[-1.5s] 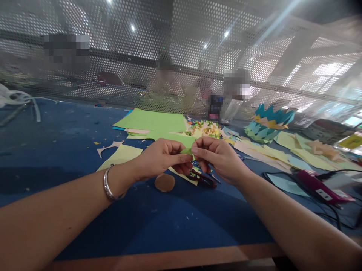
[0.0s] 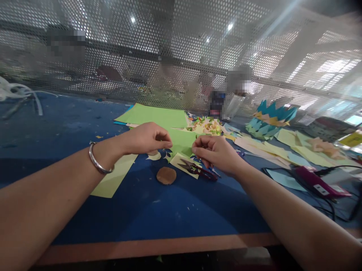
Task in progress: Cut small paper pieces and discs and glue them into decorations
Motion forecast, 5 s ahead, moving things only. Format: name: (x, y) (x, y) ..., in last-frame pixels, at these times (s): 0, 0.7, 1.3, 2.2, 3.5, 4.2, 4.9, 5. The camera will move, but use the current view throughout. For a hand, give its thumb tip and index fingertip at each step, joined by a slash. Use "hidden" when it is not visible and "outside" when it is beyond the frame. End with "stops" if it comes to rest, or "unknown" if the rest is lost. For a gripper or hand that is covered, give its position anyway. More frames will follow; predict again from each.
small green paper piece: (193, 153) (182, 177) stops
small pale yellow paper disc: (154, 156) (155, 156) (179, 146) (187, 148) stops
left hand: (174, 147)/(170, 150) (158, 157)/(150, 156) (189, 152)/(182, 144) (196, 153)/(194, 157) (192, 151)/(187, 151) (191, 154)/(188, 154) (187, 150)/(185, 151) (185, 152)/(183, 153)
right hand: (190, 151)/(194, 153) (190, 174)/(190, 176) (189, 157)/(188, 152) (192, 151)/(195, 154) (193, 149)/(195, 151) (193, 153)/(196, 155) (195, 154)/(197, 155) (196, 155)/(197, 155)

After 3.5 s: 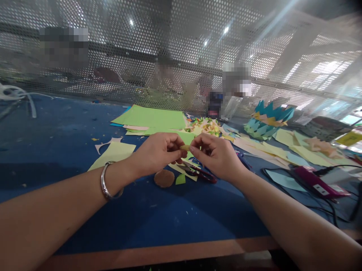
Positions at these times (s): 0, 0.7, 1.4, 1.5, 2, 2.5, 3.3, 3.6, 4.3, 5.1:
small pale yellow paper disc: (186, 148) (187, 149) (186, 148) (186, 149) (184, 146) (179, 144) (172, 135) (172, 132) (184, 150) (186, 138)
dark red-handled thread snips: (199, 173) (199, 173) (199, 173) (199, 173) (199, 173) (199, 173) (192, 170) (191, 168) (195, 159) (192, 138)
left hand: (190, 154)/(185, 153) (189, 157)/(186, 157) (185, 152)/(183, 153) (183, 154)/(181, 155) (182, 149)/(179, 151) (180, 143)/(175, 145) (181, 138)/(174, 139) (178, 133)/(176, 138) (194, 152)/(183, 154) (192, 142)/(188, 149)
right hand: (191, 151)/(193, 153) (191, 156)/(194, 157) (194, 156)/(196, 157) (194, 157)/(195, 157) (190, 152)/(190, 152) (196, 149)/(198, 152) (191, 175)/(198, 172) (197, 171)/(199, 171) (196, 153)/(198, 156) (194, 133)/(196, 146)

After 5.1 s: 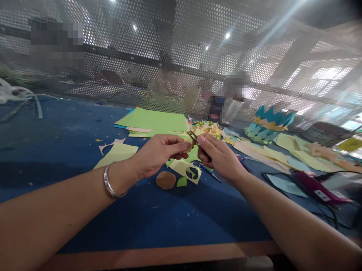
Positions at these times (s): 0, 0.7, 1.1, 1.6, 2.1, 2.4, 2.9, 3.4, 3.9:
small pale yellow paper disc: (189, 141) (188, 139) (187, 140) (187, 139) (186, 143) (185, 146) (184, 150) (177, 139) (181, 145)
dark red-handled thread snips: (196, 141) (194, 143) (192, 143) (192, 143) (192, 144) (192, 145) (191, 146) (194, 155) (199, 171)
left hand: (194, 145)/(191, 151) (193, 143)/(188, 148) (195, 144)/(189, 149) (193, 142)/(189, 150) (195, 143)/(187, 148) (193, 145)/(187, 149) (192, 148)/(188, 152) (184, 139)/(178, 143) (188, 145)/(184, 148)
right hand: (196, 136)/(198, 148) (192, 144)/(195, 153) (192, 144)/(196, 153) (192, 145)/(197, 155) (191, 146)/(197, 156) (191, 147)/(198, 156) (190, 148)/(197, 157) (188, 158)/(196, 161) (192, 156)/(194, 152)

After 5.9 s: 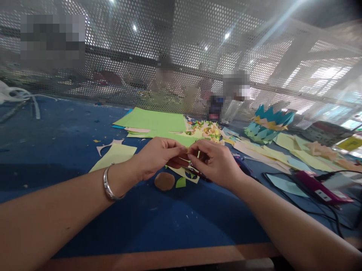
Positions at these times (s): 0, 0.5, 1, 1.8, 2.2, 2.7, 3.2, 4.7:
left hand: (192, 148)/(189, 156) (188, 155)/(187, 150) (187, 160)/(185, 148) (190, 158)/(187, 149) (187, 158)/(187, 151) (188, 156)/(187, 149) (190, 154)/(187, 146) (183, 180)/(182, 176)
right hand: (191, 156)/(192, 158) (190, 157)/(190, 160) (189, 159)/(189, 162) (189, 158)/(192, 156) (189, 159)/(191, 158) (186, 158)/(190, 153) (185, 153)/(192, 155) (189, 149)/(195, 152)

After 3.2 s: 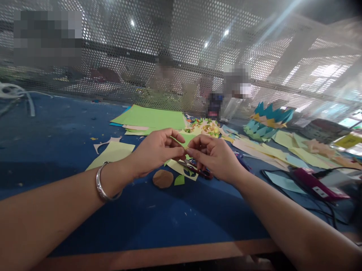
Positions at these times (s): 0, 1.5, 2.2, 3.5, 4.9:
small green paper piece: (179, 180) (180, 179) (178, 149) (184, 144) (183, 156)
small pale yellow paper disc: (186, 150) (189, 144) (189, 139) (186, 141) (183, 152)
left hand: (188, 151)/(185, 144) (181, 178)/(180, 174) (181, 148)/(172, 151) (186, 142)/(184, 145) (180, 153)/(184, 156)
right hand: (183, 151)/(190, 152) (187, 146)/(194, 150) (189, 140)/(193, 145) (189, 146)/(189, 147) (187, 153)/(185, 154)

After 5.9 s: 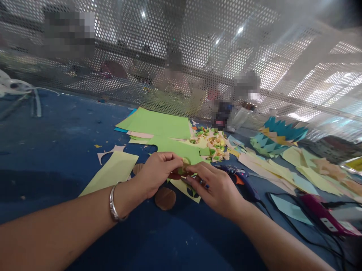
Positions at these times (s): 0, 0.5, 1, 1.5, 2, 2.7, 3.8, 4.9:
small green paper piece: (186, 163) (190, 166) (192, 172) (191, 173) (190, 173) (191, 174) (194, 176) (188, 164)
small pale yellow paper disc: (186, 162) (191, 165) (192, 170) (191, 171) hidden hidden hidden hidden
left hand: (188, 161)/(185, 168) (192, 166)/(192, 169) (195, 171)/(194, 176) (195, 171)/(190, 174) (190, 175)/(188, 177) (189, 178)/(187, 178) (189, 178)/(188, 179) (194, 163)/(182, 166)
right hand: (190, 178)/(185, 173) (195, 168)/(195, 169) (195, 169)/(197, 171) (194, 171)/(195, 173) (192, 173)/(194, 175) (193, 177)/(195, 179) (194, 179)/(196, 181) (193, 174)/(190, 167)

